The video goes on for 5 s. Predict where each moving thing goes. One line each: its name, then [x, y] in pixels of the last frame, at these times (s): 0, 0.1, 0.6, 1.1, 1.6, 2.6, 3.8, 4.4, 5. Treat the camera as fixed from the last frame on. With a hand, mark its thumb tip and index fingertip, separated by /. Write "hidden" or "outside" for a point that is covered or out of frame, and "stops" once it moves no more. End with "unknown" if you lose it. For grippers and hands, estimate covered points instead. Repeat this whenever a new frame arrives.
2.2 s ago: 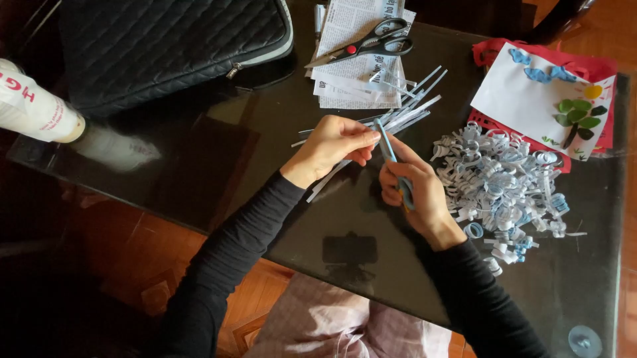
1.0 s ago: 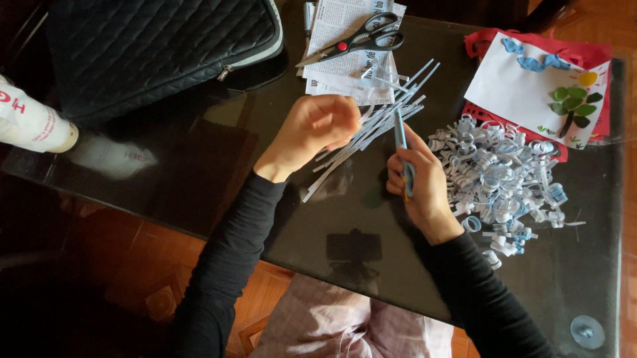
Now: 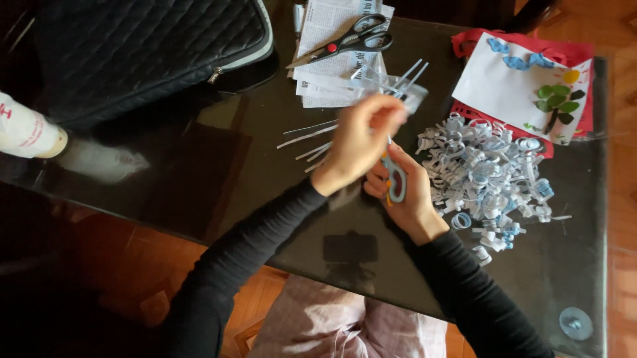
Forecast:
light blue scissors: [391, 171] [401, 185] [398, 160] [392, 157] [384, 159] [399, 154] [378, 169] [382, 171] [380, 164]
pale blue paper strip: [408, 95] [441, 98] hidden hidden hidden hidden hidden hidden hidden
pale blue paper strip: hidden hidden hidden [352, 117] [378, 107] [383, 116] [374, 116] [387, 125] [339, 132]
left hand: [403, 111]/[405, 106] [443, 133]/[446, 125] [341, 113]/[347, 108] [336, 121]/[331, 116] [355, 126]/[358, 125] [344, 136]/[343, 133] [356, 139]/[355, 140] [367, 133]/[368, 133] [307, 128]/[302, 133]
right hand: [391, 148]/[373, 138] [404, 162]/[391, 152] [401, 142]/[389, 146] [394, 142]/[390, 160] [382, 148]/[363, 125] [400, 139]/[391, 111] [371, 157]/[363, 133] [372, 152]/[368, 130] [375, 151]/[370, 132]

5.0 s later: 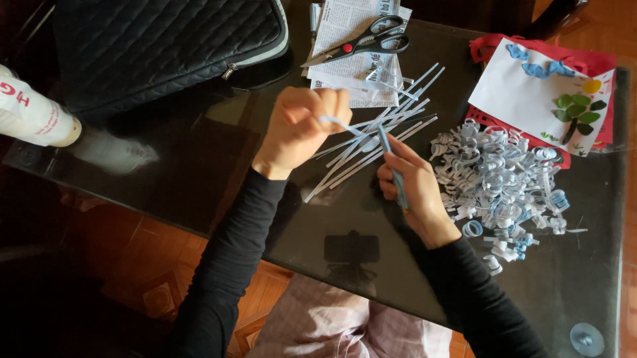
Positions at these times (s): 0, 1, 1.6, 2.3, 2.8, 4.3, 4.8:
light blue scissors: [393, 167] [406, 187] [407, 168] [400, 168] [420, 160] [393, 171] [400, 171]
pale blue paper strip: hidden hidden [383, 121] [397, 119] [396, 130] [401, 124] [337, 83]
left hand: [326, 128]/[320, 132] [450, 127]/[467, 112] [362, 135]/[359, 135] [380, 135]/[379, 137] [364, 141]/[364, 142] [373, 127]/[373, 129] [306, 92]/[306, 87]
right hand: [389, 154]/[385, 135] [405, 162]/[397, 151] [405, 152]/[399, 140] [401, 155]/[379, 135] [420, 145]/[404, 125] [389, 158]/[381, 139] [394, 156]/[385, 142]

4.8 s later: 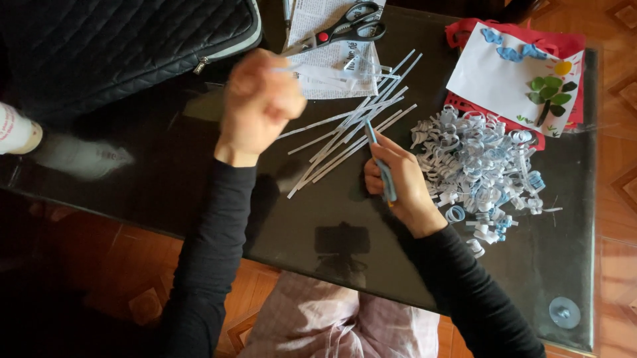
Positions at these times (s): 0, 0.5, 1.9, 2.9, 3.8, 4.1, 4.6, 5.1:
light blue scissors: [380, 162] [393, 182] [382, 159] [357, 169] [366, 169] [373, 166] [361, 172] [371, 179]
pale blue paper strip: [309, 74] [439, 138] hidden hidden hidden hidden hidden hidden
pale blue paper strip: [323, 121] [323, 121] [339, 118] [339, 109] [352, 113] [354, 113] [351, 108] [340, 124]
left hand: [277, 85]/[276, 79] [428, 144]/[432, 137] [285, 135]/[285, 147] [325, 135]/[327, 138] [347, 134]/[348, 132] [342, 141]/[343, 139] [345, 142]/[343, 141] [353, 142]/[354, 138]
right hand: [374, 146]/[364, 133] [381, 146]/[368, 141] [378, 144]/[370, 134] [358, 153]/[338, 153] [360, 157]/[345, 138] [368, 152]/[356, 130] [355, 159]/[339, 138] [358, 155]/[351, 137]

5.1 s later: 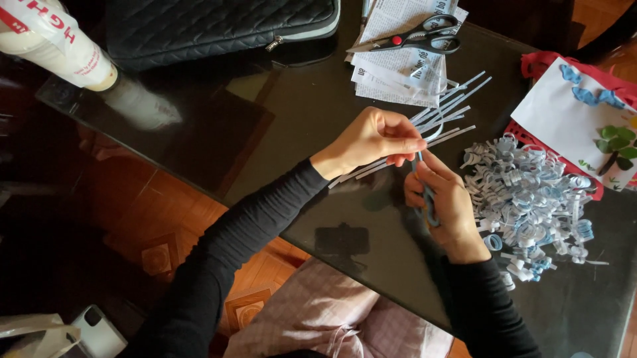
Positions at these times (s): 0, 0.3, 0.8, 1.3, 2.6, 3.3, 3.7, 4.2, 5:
light blue scissors: [425, 187] [423, 192] [422, 178] [431, 178] [446, 171] [444, 171] [444, 170] [444, 172] [462, 168]
pale blue paper strip: [438, 124] [444, 135] [385, 135] [460, 130] hidden hidden hidden hidden hidden
pale blue paper strip: [426, 82] [426, 82] [426, 82] [426, 82] [426, 82] [426, 82] [426, 82] [426, 82] [465, 90]
bunch of straight paper strips: [423, 129] [423, 129] [423, 129] [423, 129] [423, 129] [427, 135] [413, 111] [438, 108] [438, 108]
left hand: [423, 147]/[423, 143] [428, 153]/[426, 147] [362, 139]/[343, 136] [446, 133]/[449, 124] [349, 143]/[345, 131] [390, 159]/[385, 131] [352, 114]/[357, 110] [385, 102]/[387, 102] [455, 107]/[448, 108]
right hand: [418, 161]/[413, 142] [416, 162]/[409, 149] [419, 161]/[417, 144] [434, 161]/[420, 143] [457, 147]/[444, 171] [447, 156]/[439, 148] [445, 157]/[439, 149] [444, 160]/[443, 157] [476, 152]/[463, 124]

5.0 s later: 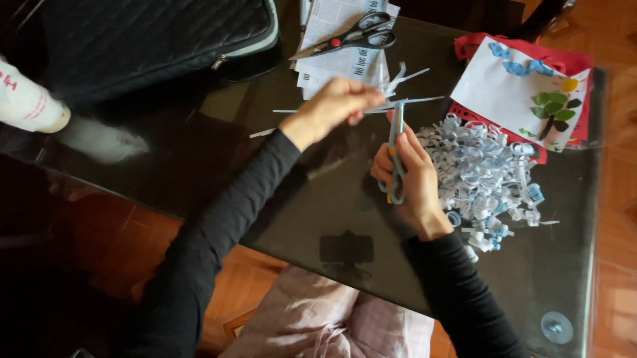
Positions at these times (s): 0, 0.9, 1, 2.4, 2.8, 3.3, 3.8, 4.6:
light blue scissors: [395, 152] [380, 157] [376, 160] [378, 163] [378, 158] [379, 154] [392, 159] [377, 147]
pale blue paper strip: [392, 80] [369, 111] [369, 110] [371, 116] [390, 118] [361, 124] [386, 86] [355, 145]
left hand: [382, 96]/[380, 98] [363, 131]/[363, 131] [363, 129]/[365, 130] [365, 127]/[363, 129] [369, 129]/[368, 131] [360, 131]/[359, 132] [358, 117]/[359, 117] [366, 131]/[367, 132]
right hand: [402, 135]/[390, 111] [381, 140]/[372, 117] [376, 142]/[366, 119] [374, 146]/[370, 124] [375, 144]/[373, 125] [376, 142]/[377, 124] [394, 138]/[396, 120] [376, 146]/[374, 123]

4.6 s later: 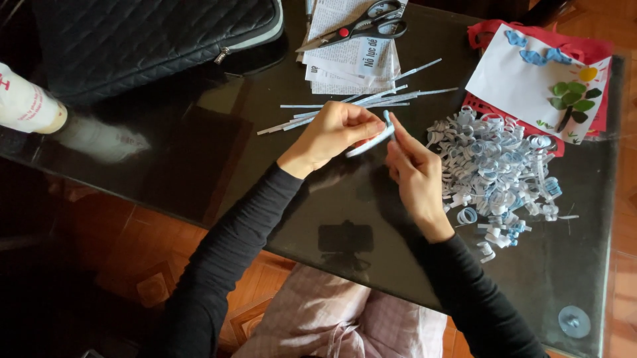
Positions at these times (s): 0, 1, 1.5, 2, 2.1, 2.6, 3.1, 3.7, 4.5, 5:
light blue scissors: [393, 144] [394, 148] [391, 143] [404, 142] [404, 141] [396, 141] [390, 174] [402, 153] stops
pale blue paper strip: [371, 143] [379, 117] [380, 135] [386, 131] [388, 126] [366, 97] [448, 133] hidden hidden hidden
left hand: [382, 128]/[382, 129] [372, 113]/[376, 107] [379, 125]/[384, 120] [381, 130]/[385, 130] [378, 129]/[382, 129] [352, 102]/[349, 111] [439, 124]/[449, 117] [327, 92]/[327, 96] [367, 98]/[364, 101] [383, 80]/[379, 84]
right hand: [392, 144]/[389, 119] [393, 144]/[391, 113] [392, 146]/[388, 122] [398, 144]/[396, 116] [398, 140]/[399, 110] [391, 146]/[394, 117] [388, 151]/[375, 143] [400, 143]/[393, 128] [399, 142]/[398, 136] [400, 141]/[398, 134]

